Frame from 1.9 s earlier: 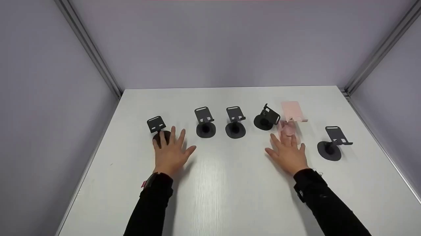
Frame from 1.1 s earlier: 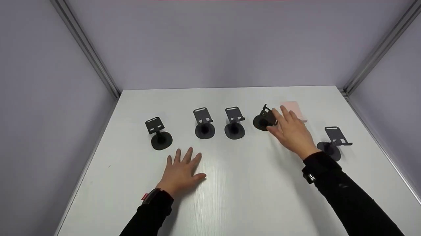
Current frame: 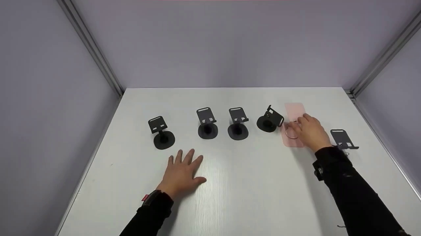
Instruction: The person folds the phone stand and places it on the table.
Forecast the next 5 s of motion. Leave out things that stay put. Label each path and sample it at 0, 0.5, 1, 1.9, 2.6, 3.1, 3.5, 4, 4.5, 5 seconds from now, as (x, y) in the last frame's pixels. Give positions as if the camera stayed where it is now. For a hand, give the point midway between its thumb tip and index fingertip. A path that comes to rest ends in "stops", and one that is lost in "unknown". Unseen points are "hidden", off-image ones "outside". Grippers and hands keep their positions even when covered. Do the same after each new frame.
pink phone stand: (293, 123) (294, 124) (297, 133) (294, 139) (280, 144) (253, 146) (241, 148) (235, 148) (227, 150) (226, 151)
right hand: (294, 122) (303, 125) (308, 119) (303, 128) (285, 133) (259, 134) (246, 138) (242, 140) stops

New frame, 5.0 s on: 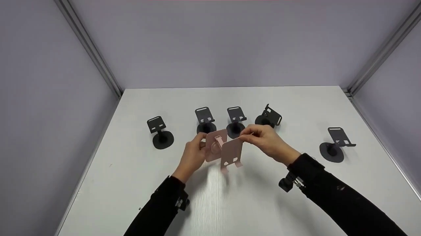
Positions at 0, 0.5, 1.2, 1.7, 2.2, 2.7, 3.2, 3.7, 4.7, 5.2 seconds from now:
pink phone stand: (224, 148) (227, 151) (230, 152) (231, 154) (232, 156) (232, 157) (230, 156) (223, 152) stops
left hand: (209, 144) (211, 145) (212, 145) (213, 146) (216, 147) (217, 148) (213, 147) (206, 144) (206, 143) (209, 142)
right hand: (238, 139) (238, 140) (238, 140) (238, 142) (237, 144) (237, 145) (235, 144) (237, 155) (237, 163) (237, 162)

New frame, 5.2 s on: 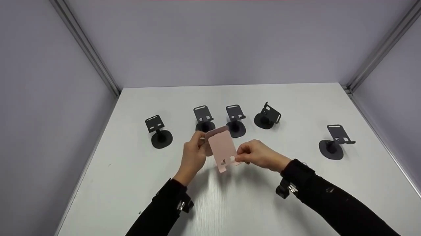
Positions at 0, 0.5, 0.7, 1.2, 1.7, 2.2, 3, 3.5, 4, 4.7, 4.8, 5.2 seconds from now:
pink phone stand: (221, 148) (222, 148) (222, 148) (222, 148) (223, 149) (224, 150) (223, 154) (227, 161) (236, 165) (259, 174) (261, 175) (264, 178)
left hand: (207, 141) (209, 143) (210, 143) (212, 144) (212, 145) (213, 147) (214, 149) (218, 153) (218, 154) (190, 163) (187, 165) (179, 170)
right hand: (236, 161) (235, 160) (235, 160) (236, 160) (236, 160) (236, 162) (233, 165) (235, 158) (244, 160) (267, 169) (269, 170) (270, 172)

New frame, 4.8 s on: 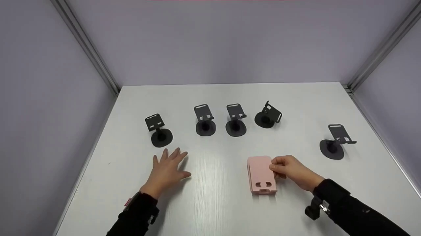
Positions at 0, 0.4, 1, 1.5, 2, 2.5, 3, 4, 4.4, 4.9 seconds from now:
black phone stand with round base: (268, 115) (268, 115) (268, 115) (268, 115) (268, 115) (268, 115) (266, 116) (266, 120) (265, 122) (266, 127)
left hand: (187, 164) (179, 169) stops
right hand: (269, 170) (271, 172) (272, 173) (276, 164) (282, 135) (277, 122) (270, 119) (268, 123) stops

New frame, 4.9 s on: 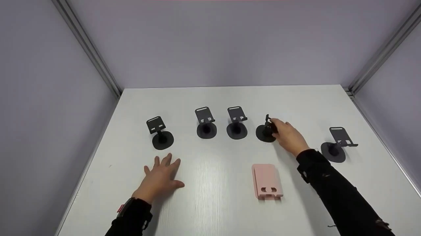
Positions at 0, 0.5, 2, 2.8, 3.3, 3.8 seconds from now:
black phone stand with round base: (267, 129) (269, 134) (268, 133) (261, 134) (251, 136) (240, 144)
right hand: (271, 127) (273, 128) (276, 131) (266, 128) (258, 131) (247, 139)

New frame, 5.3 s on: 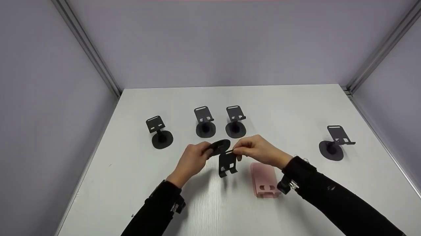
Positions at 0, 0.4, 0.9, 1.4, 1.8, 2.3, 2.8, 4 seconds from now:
right hand: (233, 153) (234, 152) (233, 151) (232, 151) (231, 152) (231, 151) (228, 151) (229, 165)

